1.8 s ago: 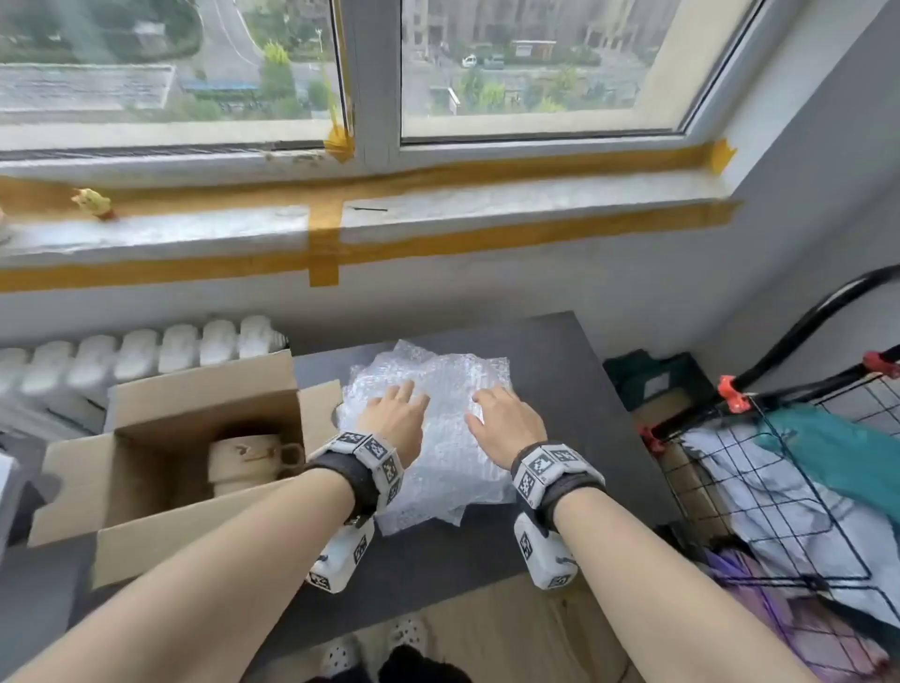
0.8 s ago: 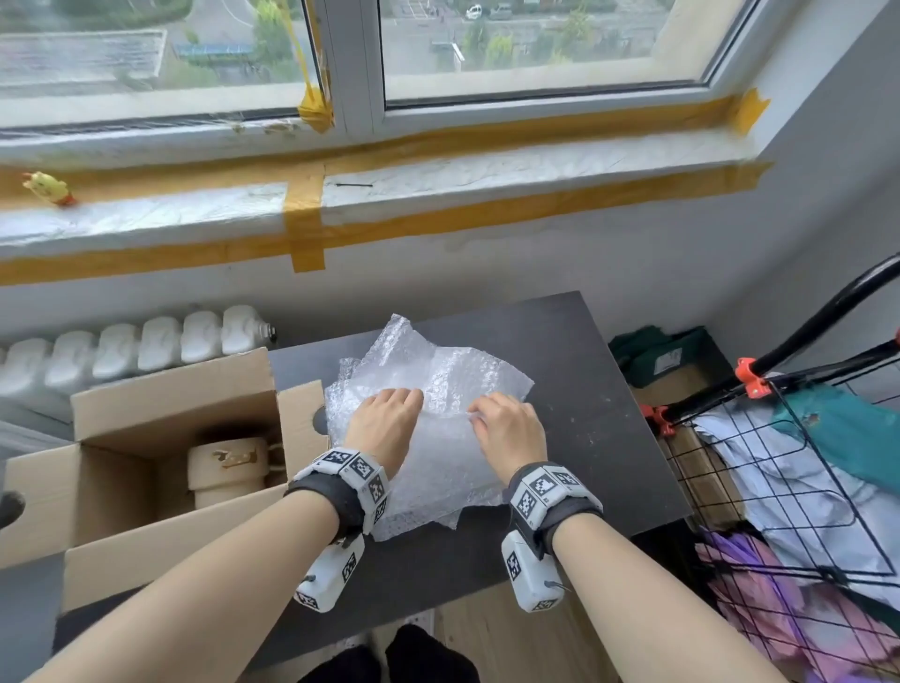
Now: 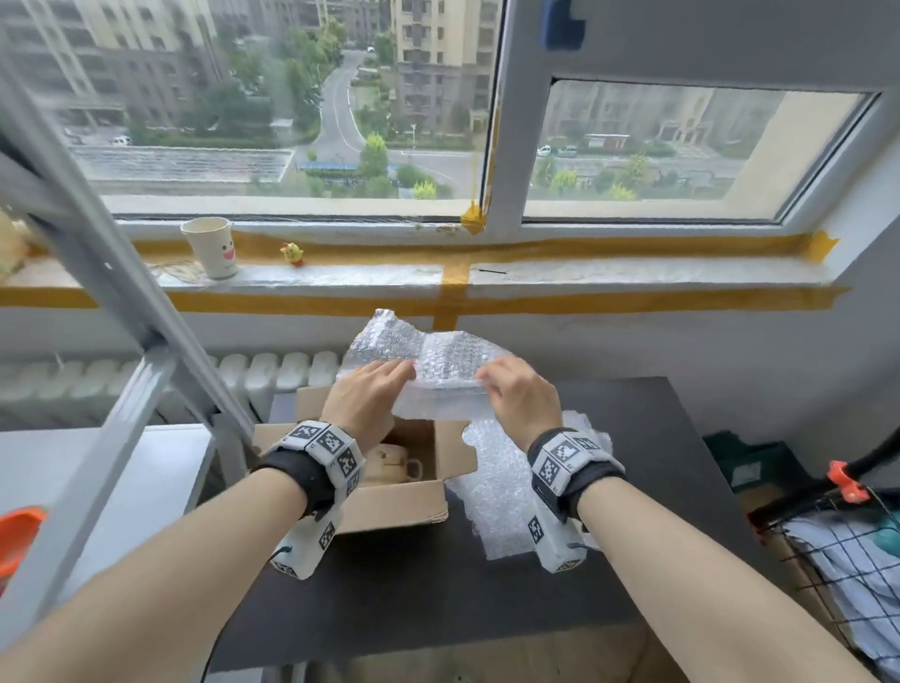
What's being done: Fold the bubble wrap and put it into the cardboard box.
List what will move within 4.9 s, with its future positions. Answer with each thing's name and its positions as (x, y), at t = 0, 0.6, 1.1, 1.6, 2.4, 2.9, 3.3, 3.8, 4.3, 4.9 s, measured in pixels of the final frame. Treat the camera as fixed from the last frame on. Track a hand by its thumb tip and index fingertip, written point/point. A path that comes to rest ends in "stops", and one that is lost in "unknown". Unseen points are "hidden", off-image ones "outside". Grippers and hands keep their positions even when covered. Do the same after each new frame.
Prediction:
clear bubble wrap sheet: (433, 366) (358, 432) (363, 431) (378, 459) (367, 467) (380, 464) (377, 470) (341, 471) stops
clear bubble wrap sheet: (509, 486) (509, 486) (509, 486) (509, 486) (509, 486) (509, 486) (509, 486) (509, 486) (509, 486) (548, 463)
left hand: (371, 406)/(406, 387) (310, 481)/(334, 479) (304, 483)/(340, 442) (362, 476)/(364, 438) (360, 479)/(333, 508) (357, 478)/(364, 430) (367, 485)/(362, 444) (430, 440)/(437, 426) (518, 486)/(522, 460) (505, 498)/(513, 482)
right hand: (490, 383)/(481, 382) (411, 459)/(386, 462) (385, 442)/(387, 435) (367, 479)/(379, 437) (410, 475)/(395, 498) (379, 471)/(377, 424) (370, 486)/(375, 433) (463, 443)/(462, 414) (564, 489)/(561, 457) (559, 497)/(553, 461)

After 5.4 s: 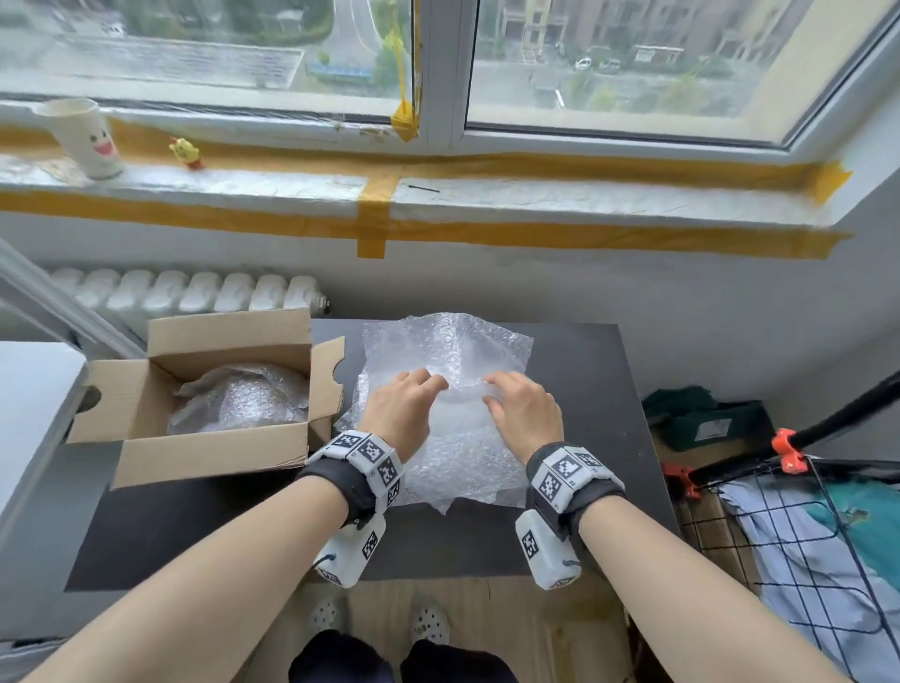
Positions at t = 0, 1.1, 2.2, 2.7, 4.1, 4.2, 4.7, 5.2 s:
clear bubble wrap sheet: (450, 373) (197, 369) (191, 373) (222, 392) (219, 411) (207, 405) (193, 394) (190, 394)
left hand: (413, 398)/(441, 382) (173, 407)/(178, 403) (152, 420)/(174, 363) (198, 402)/(207, 402) (183, 414)/(199, 404) (169, 424)/(173, 431) (194, 418)/(196, 428) (203, 420)/(191, 434)
right hand: (486, 395)/(482, 377) (252, 383)/(241, 362) (191, 420)/(193, 397) (230, 367)/(228, 349) (204, 393)/(203, 399) (201, 395)/(194, 396) (218, 413)/(197, 412) (220, 416)/(195, 413)

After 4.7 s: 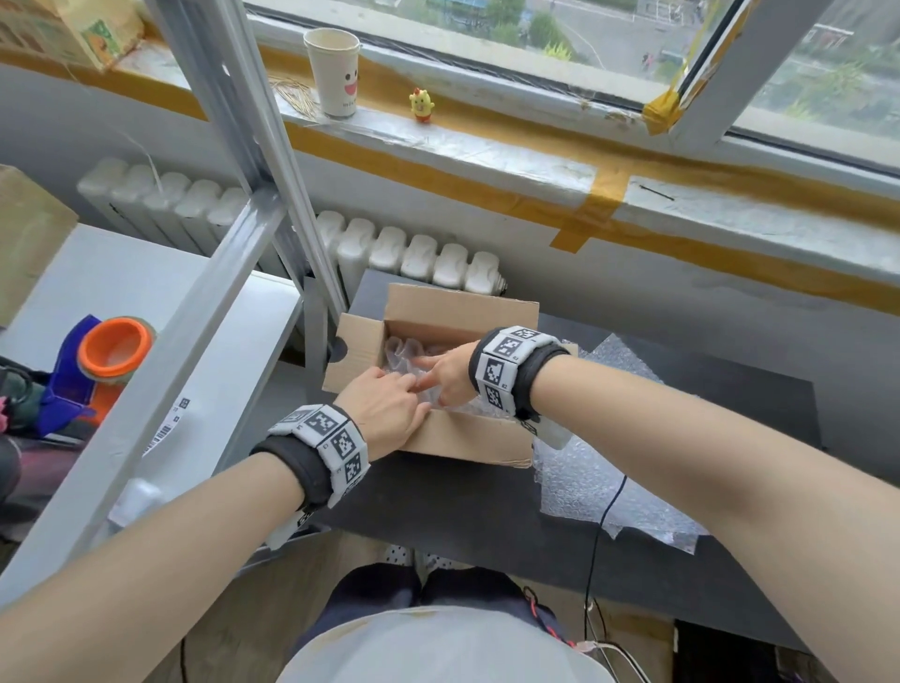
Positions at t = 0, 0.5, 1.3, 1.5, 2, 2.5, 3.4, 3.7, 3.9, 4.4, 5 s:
clear bubble wrap sheet: (612, 472) (612, 472) (612, 472) (612, 472) (612, 472) (637, 447) (600, 309) (472, 346) (456, 367) (459, 375) (509, 379)
left hand: (430, 399)/(415, 402) (439, 403)/(410, 408) (614, 417)/(631, 399) (603, 453)/(640, 428) (587, 450)/(618, 423) (583, 449)/(611, 448) (556, 303)/(574, 309) (438, 322)/(453, 314) (415, 354)/(424, 335) (406, 345)/(407, 321) (494, 409)/(500, 394)
right hand: (440, 395)/(409, 383) (446, 400)/(412, 386) (632, 414)/(630, 390) (650, 452)/(649, 426) (630, 481)/(639, 431) (666, 459)/(655, 447) (648, 330)/(634, 318) (514, 370)/(499, 355) (511, 404)/(481, 369) (495, 407)/(476, 385) (547, 386)/(556, 335)

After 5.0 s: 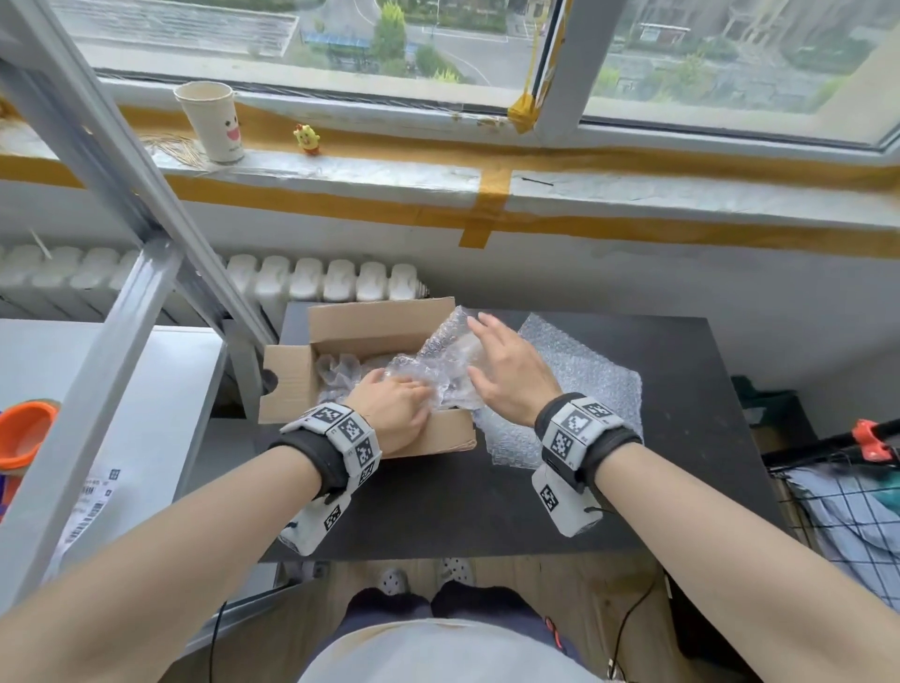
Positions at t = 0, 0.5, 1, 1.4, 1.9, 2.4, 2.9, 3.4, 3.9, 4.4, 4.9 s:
clear bubble wrap sheet: (439, 369) (406, 385) (433, 388) (440, 374) (445, 377) (452, 389) (452, 389) (438, 379) (431, 382) stops
left hand: (431, 400)/(436, 386) (358, 379)/(379, 367) (419, 394)/(429, 392) (428, 398)/(428, 407) (448, 396)/(449, 373) (449, 391)/(443, 377) (452, 388)/(434, 392) (453, 403)/(452, 410) (407, 383)/(397, 353) (394, 390)/(395, 366) (551, 419)/(575, 394)
right hand: (473, 366)/(471, 319) (438, 396)/(431, 373) (453, 395)/(440, 368) (463, 405)/(456, 362) (467, 395)/(450, 369) (456, 413)/(461, 356) (457, 410)/(461, 356) (456, 411)/(460, 356) (455, 412)/(460, 354) (453, 412)/(466, 352) (574, 426)/(583, 381)

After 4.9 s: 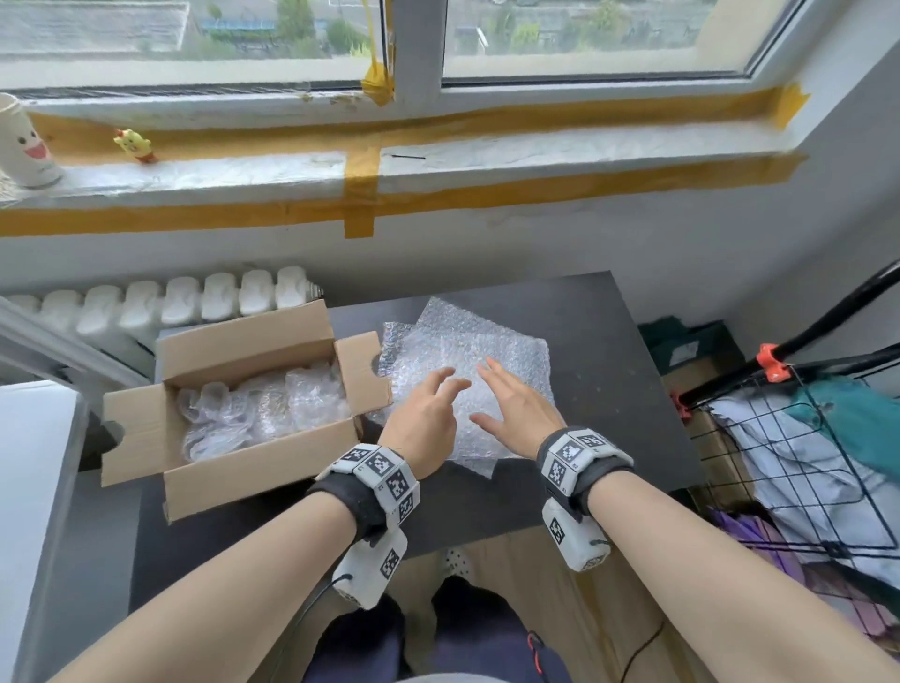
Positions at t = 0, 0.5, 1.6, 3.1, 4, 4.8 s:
clear bubble wrap sheet: (468, 387) (468, 387) (352, 285) (242, 391) (280, 405) (270, 403)
left hand: (443, 410)/(466, 379) (451, 419)/(444, 384) (288, 321)/(311, 312) (204, 374)/(229, 366) (257, 397)/(265, 380) (237, 379)/(269, 357)
right hand: (472, 411)/(478, 362) (502, 425)/(502, 375) (408, 293)/(382, 282) (283, 390)/(247, 367) (302, 396)/(287, 380) unknown

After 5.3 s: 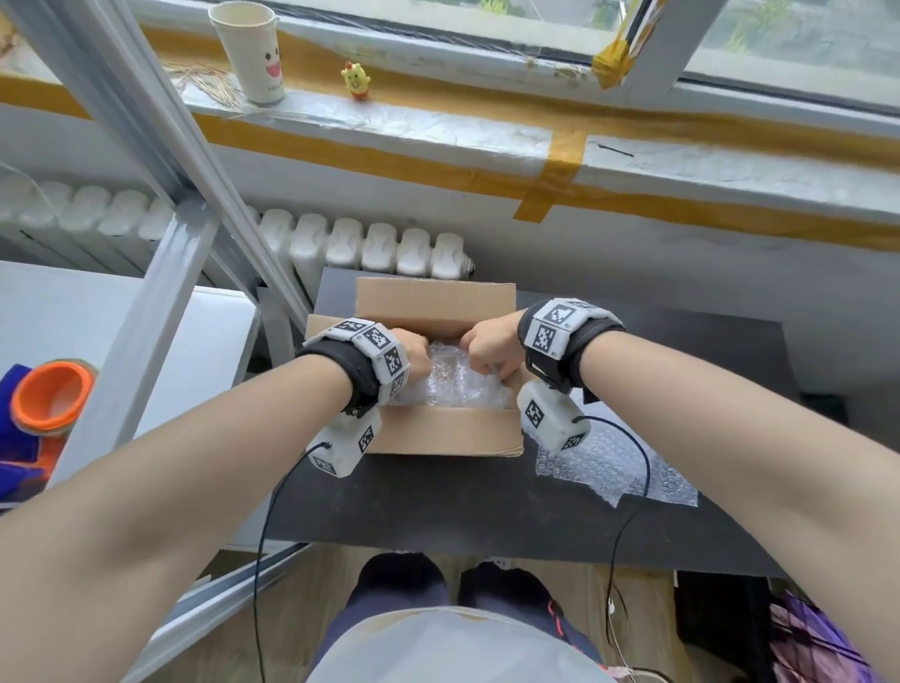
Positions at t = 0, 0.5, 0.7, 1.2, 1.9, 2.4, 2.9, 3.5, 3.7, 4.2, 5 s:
clear bubble wrap sheet: (612, 448) (612, 448) (612, 448) (612, 448) (654, 423) (743, 366) (536, 302) (427, 366) (427, 375) (433, 379) (448, 390)
left hand: (421, 363)/(419, 357) (496, 313)/(499, 300) (576, 330)/(574, 317) (603, 429)/(615, 389) (585, 432)/(606, 424) (646, 351)/(670, 350) (456, 330)/(479, 334) (397, 406)/(407, 401) (396, 401)/(408, 411) (404, 382)/(399, 394) (405, 373)/(418, 373)
right hand: (484, 372)/(478, 372) (515, 343)/(506, 321) (589, 356)/(580, 337) (653, 456)/(650, 397) (659, 440)/(651, 439) (735, 365)/(723, 359) (550, 324)/(538, 320) (501, 385)/(456, 396) (502, 389)/(458, 402) (499, 378)/(464, 390) (484, 353)/(463, 370)

